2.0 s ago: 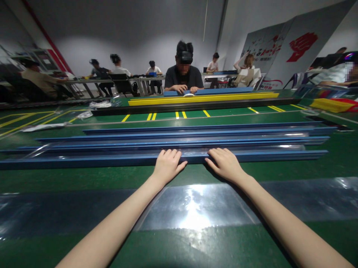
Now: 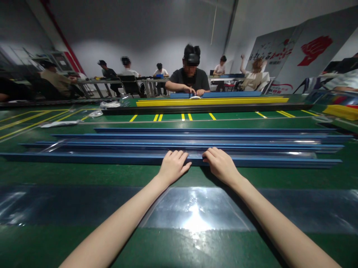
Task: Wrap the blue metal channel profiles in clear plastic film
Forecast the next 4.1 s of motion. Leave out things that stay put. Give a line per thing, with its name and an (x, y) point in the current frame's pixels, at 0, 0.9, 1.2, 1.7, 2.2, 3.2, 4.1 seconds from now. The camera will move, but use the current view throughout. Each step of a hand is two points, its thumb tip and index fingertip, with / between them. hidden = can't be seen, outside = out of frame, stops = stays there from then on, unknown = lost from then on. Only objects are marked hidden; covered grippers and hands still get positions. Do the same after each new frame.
long blue metal channel profile: (175, 159) (192, 159) (195, 159) stops
right hand: (206, 158)/(204, 160) (230, 158)/(228, 160) (235, 158)/(233, 160) (208, 162)/(212, 160) (212, 160)/(217, 161) (208, 161)/(208, 158) (209, 161)/(209, 158)

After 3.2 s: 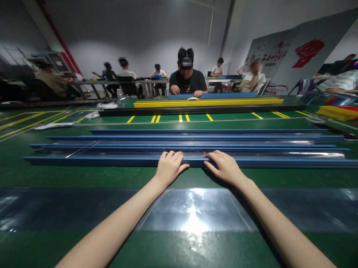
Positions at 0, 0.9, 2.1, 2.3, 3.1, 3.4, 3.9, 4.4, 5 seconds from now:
right hand: (205, 162)/(205, 159) (206, 162)/(206, 159) (206, 162)/(209, 162) (206, 162)/(208, 160) (206, 162)/(208, 159) (206, 162)/(208, 160) (206, 162)/(210, 161) (207, 161)/(211, 162) (198, 162)/(201, 162)

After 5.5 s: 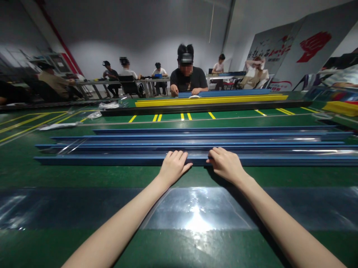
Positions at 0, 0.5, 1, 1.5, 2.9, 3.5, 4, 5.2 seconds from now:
long blue metal channel profile: (202, 159) (213, 158) (212, 158) (216, 159) stops
right hand: (209, 159)/(211, 160) (225, 158)/(227, 160) (208, 159)/(212, 159) (218, 158)/(221, 160) (207, 161)/(206, 157) (207, 161)/(207, 157) unknown

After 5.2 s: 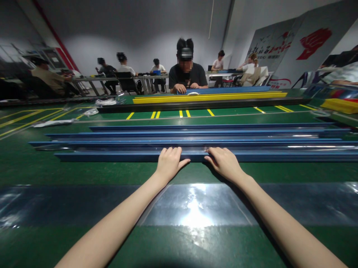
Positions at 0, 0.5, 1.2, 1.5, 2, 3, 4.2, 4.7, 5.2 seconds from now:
long blue metal channel profile: (216, 156) (217, 155) (221, 156) (226, 156) (232, 156) (240, 156) stops
left hand: (190, 160)/(180, 155) (189, 160)/(180, 156) (189, 161)/(185, 154) (189, 160)/(184, 152) (190, 160)/(183, 154) (190, 161)/(186, 151) (190, 160)/(182, 155) stops
right hand: (206, 157)/(207, 155) (205, 157)/(207, 157) (204, 156)/(207, 158) (214, 156)/(216, 157) (222, 157)/(224, 156) (217, 156)/(223, 157) (212, 158)/(211, 153) stops

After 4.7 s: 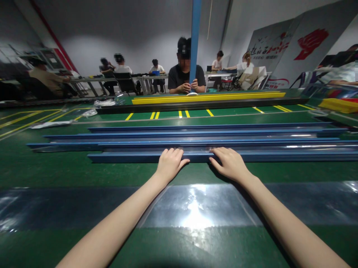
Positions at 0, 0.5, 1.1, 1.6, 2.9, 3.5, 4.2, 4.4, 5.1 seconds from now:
long blue metal channel profile: (239, 156) (239, 155) (239, 156) (239, 156) (240, 155) (245, 155) (256, 155) stops
left hand: (189, 160)/(181, 157) (189, 160)/(181, 157) (189, 160)/(181, 157) (189, 161)/(182, 155) (189, 161)/(181, 155) (189, 160)/(187, 153) (189, 160)/(181, 156) (189, 160)/(181, 157) (190, 161)/(185, 153)
right hand: (211, 158)/(210, 154) (211, 158)/(210, 153) (211, 158)/(210, 154) (211, 158)/(210, 152) (202, 157)/(203, 157) (209, 156)/(211, 158) (221, 157)/(225, 157) (209, 158)/(216, 157) (210, 156)/(214, 157)

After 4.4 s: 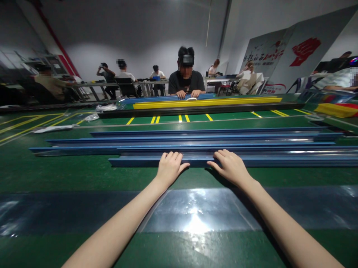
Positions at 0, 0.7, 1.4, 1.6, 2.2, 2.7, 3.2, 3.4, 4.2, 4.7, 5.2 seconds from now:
long blue metal channel profile: (253, 159) (254, 160) (258, 160) (258, 160) (259, 160) stops
right hand: (208, 162)/(215, 161) (209, 160)/(213, 161) (211, 162)/(212, 160) (207, 164)/(207, 159) (207, 164)/(205, 157) (207, 162)/(209, 160) stops

